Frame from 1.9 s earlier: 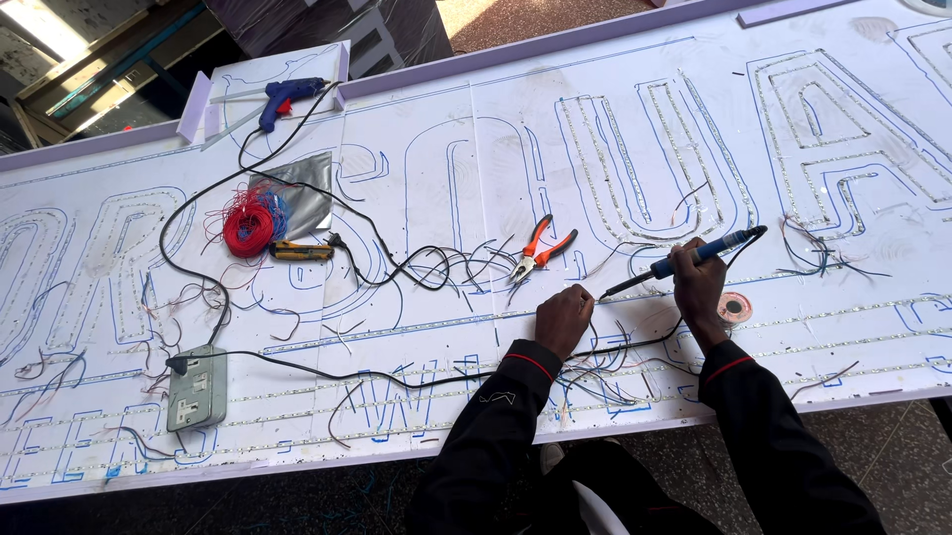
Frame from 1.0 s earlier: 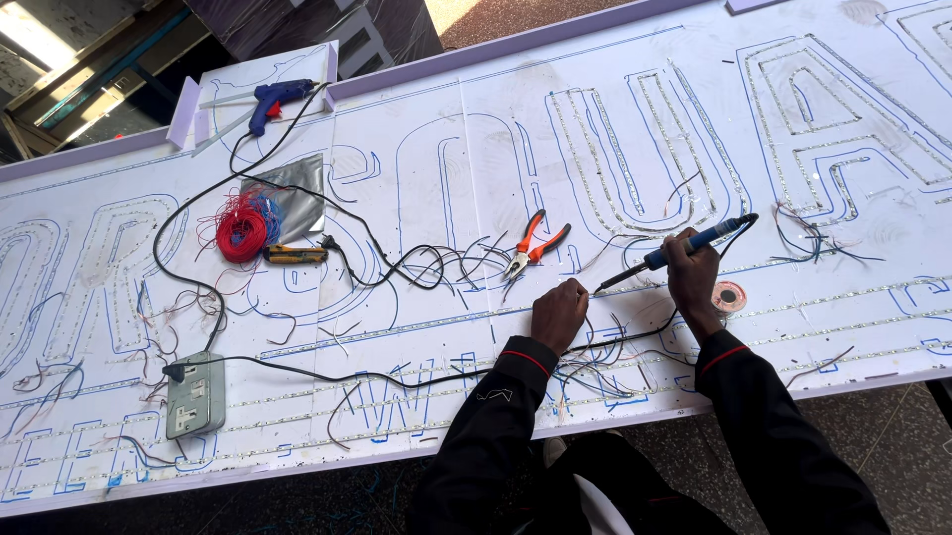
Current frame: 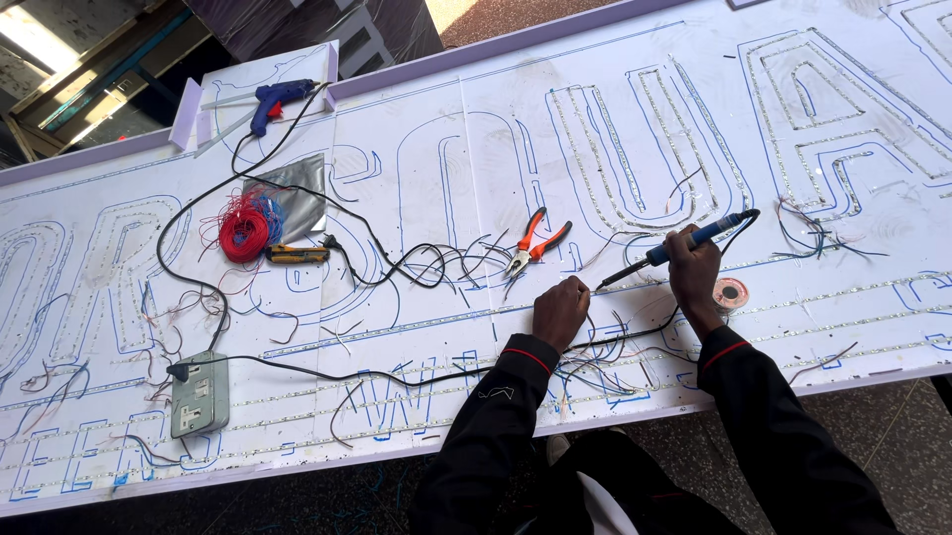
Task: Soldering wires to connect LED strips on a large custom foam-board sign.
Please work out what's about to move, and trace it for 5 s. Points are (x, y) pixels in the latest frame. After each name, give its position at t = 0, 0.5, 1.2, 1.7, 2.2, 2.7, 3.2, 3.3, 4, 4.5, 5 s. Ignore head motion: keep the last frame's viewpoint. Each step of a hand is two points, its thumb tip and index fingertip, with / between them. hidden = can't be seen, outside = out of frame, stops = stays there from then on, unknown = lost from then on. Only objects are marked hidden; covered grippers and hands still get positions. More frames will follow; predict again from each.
left hand: (585, 291)/(582, 293) (583, 290)/(580, 289) (584, 291)/(580, 291) (585, 292)/(581, 292) (586, 292)/(581, 292) (587, 290)/(582, 291) (587, 289)/(583, 292) (586, 290)/(582, 291) (587, 293)/(583, 293) (588, 293)/(583, 293) (551, 291)/(551, 288)

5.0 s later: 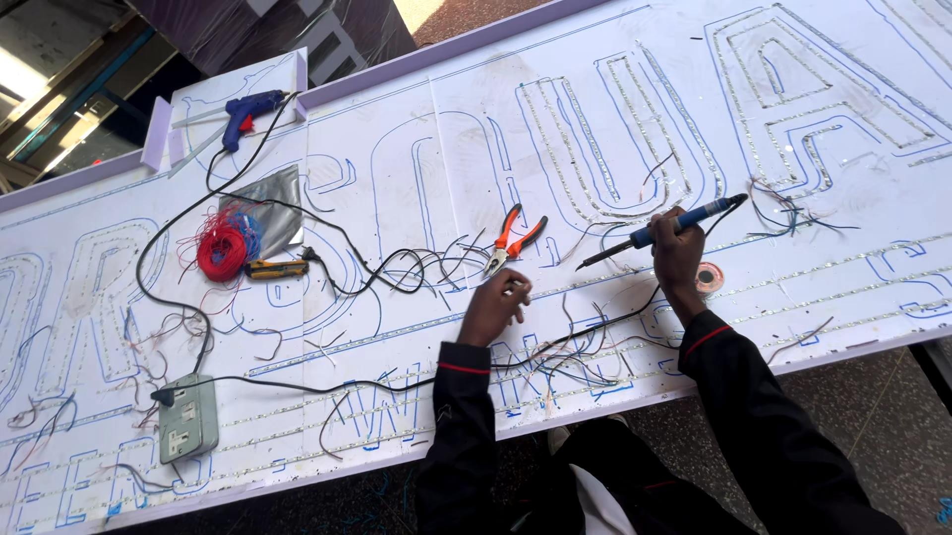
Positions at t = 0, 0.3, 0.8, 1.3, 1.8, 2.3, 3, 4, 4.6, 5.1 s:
blue soldering iron: (659, 230) (662, 228) (663, 228) (655, 228) (563, 299) (649, 276) (664, 212) (646, 234) stops
short thin wire piece: hidden hidden (578, 321) (527, 309) (477, 312) (467, 298) (553, 283) stops
left hand: (527, 288)/(529, 285) (505, 355)/(500, 348) (601, 340)/(592, 340) (516, 308)/(517, 296) (459, 316)/(456, 315) (463, 296)/(477, 293) (562, 285)/(562, 285) stops
right hand: (657, 217)/(655, 230) (661, 216)/(656, 224) (665, 213)/(658, 224) (659, 207)/(651, 222) (552, 336)/(562, 324) (651, 297)/(637, 253) (671, 201)/(673, 210) (637, 224)/(643, 230) stops

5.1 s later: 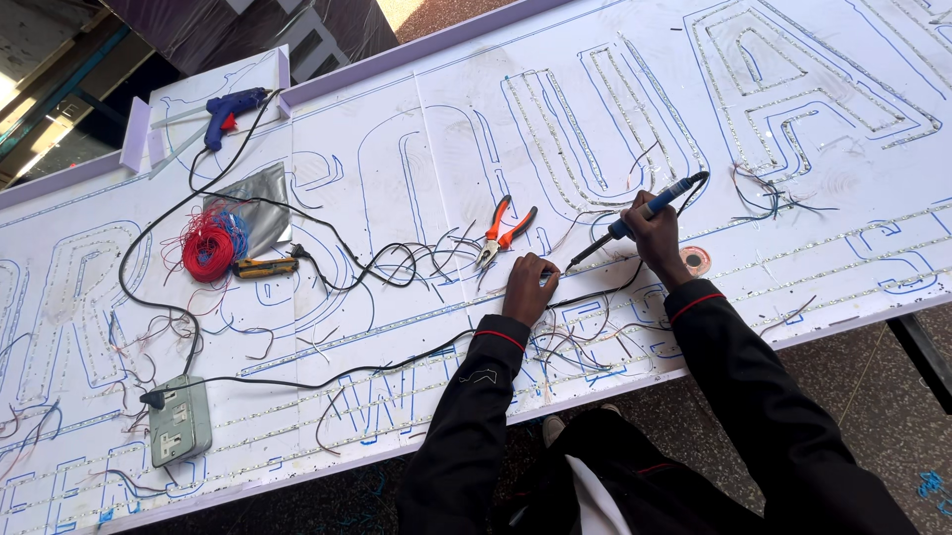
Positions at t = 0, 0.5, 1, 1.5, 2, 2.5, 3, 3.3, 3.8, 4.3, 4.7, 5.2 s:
blue soldering iron: (634, 221) (633, 221) (634, 221) (637, 218) (639, 215) (640, 214) (643, 208) (638, 210) (638, 212) (630, 201) (572, 241) (621, 217)
short thin wire piece: hidden hidden hidden hidden hidden hidden hidden hidden (516, 289) (509, 273) (534, 277) (441, 244)
left hand: (557, 274)/(555, 274) (557, 275)/(554, 276) (557, 274)/(554, 274) (557, 275)/(554, 275) (557, 275)/(555, 276) (563, 278)/(554, 264) (523, 289)/(519, 292) (541, 291)/(524, 292) (534, 301)/(528, 298) (503, 270)/(499, 264) (513, 265)/(511, 264) (430, 247)/(428, 243)
right hand: (621, 210)/(629, 220) (623, 211)/(630, 219) (624, 209)/(631, 218) (629, 204)/(636, 215) (630, 202)/(637, 214) (632, 201)/(638, 213) (639, 196)/(644, 207) (634, 197)/(639, 207) (633, 198)/(638, 209) (630, 187)/(624, 192) (549, 293)/(565, 259) (618, 217)/(613, 220)

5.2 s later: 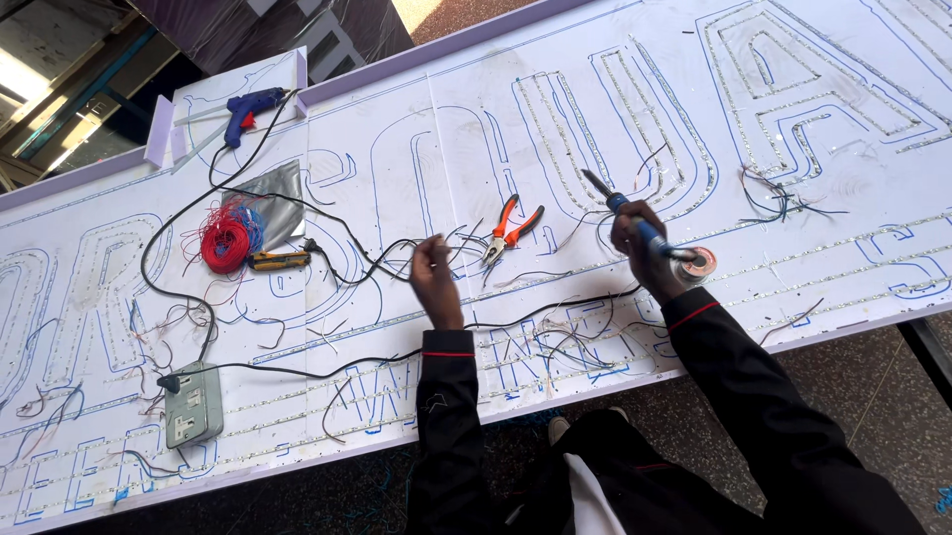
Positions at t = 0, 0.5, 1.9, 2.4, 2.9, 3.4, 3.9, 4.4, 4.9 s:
blue soldering iron: (628, 214) (646, 208) (645, 228) stops
short thin wire piece: (449, 238) (564, 282) stops
left hand: (439, 241)/(437, 237) (569, 284)/(570, 279) (564, 275)/(563, 276) stops
right hand: (625, 214)/(620, 217) (656, 187)/(634, 197) (637, 213)/(646, 224) stops

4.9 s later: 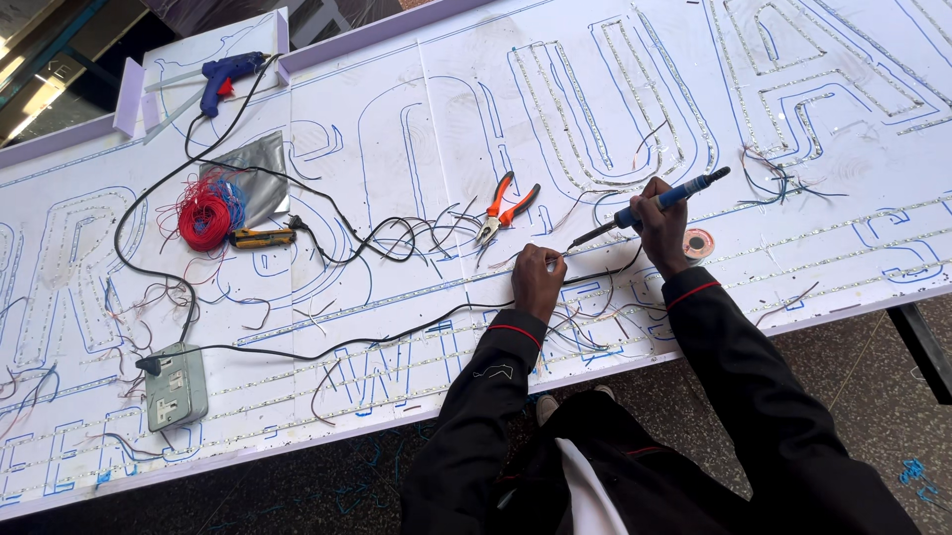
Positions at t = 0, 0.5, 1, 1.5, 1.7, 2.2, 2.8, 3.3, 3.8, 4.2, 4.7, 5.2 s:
left hand: (557, 259)/(557, 259) (557, 260)/(557, 260) (557, 260)/(557, 260) (558, 260)/(556, 260) (557, 260)/(557, 259) (557, 260)/(557, 260) (555, 259)/(555, 258) (552, 243)/(551, 240) (558, 253)/(555, 253) stops

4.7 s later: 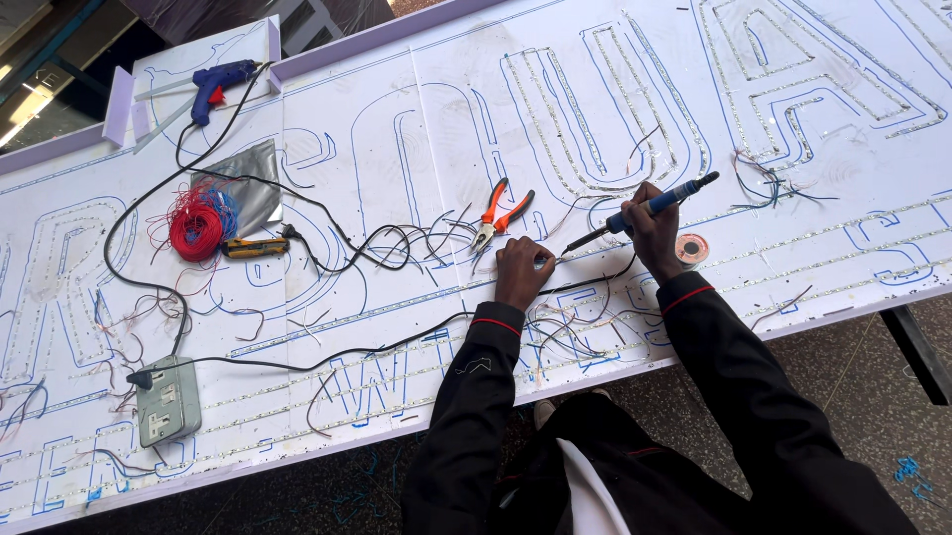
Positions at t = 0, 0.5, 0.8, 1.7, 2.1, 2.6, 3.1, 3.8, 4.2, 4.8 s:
blue soldering iron: (635, 214) (634, 214) (635, 213) (635, 213) (634, 213) (635, 213) (640, 210) (669, 190) (631, 115) (668, 172)
short thin wire piece: (544, 259) (545, 257) (545, 257) (546, 256) (546, 256) (546, 257) (540, 265) (525, 271) stops
left hand: (554, 260)/(549, 261) (552, 259)/(549, 259) (553, 259)/(550, 260) (553, 259)/(550, 260) (554, 259)/(550, 260) (554, 260)/(554, 260) (537, 271)/(540, 268) (520, 316)/(519, 299) (601, 348)/(556, 278) (476, 334)/(484, 323)
right hand: (624, 200)/(633, 212) (622, 200)/(629, 212) (620, 201)/(629, 212) (622, 200)/(630, 211) (622, 200)/(630, 211) (622, 199)/(629, 210) (628, 195)/(636, 208) (688, 167)/(682, 177) (659, 88)/(650, 108) (694, 152)/(688, 165)

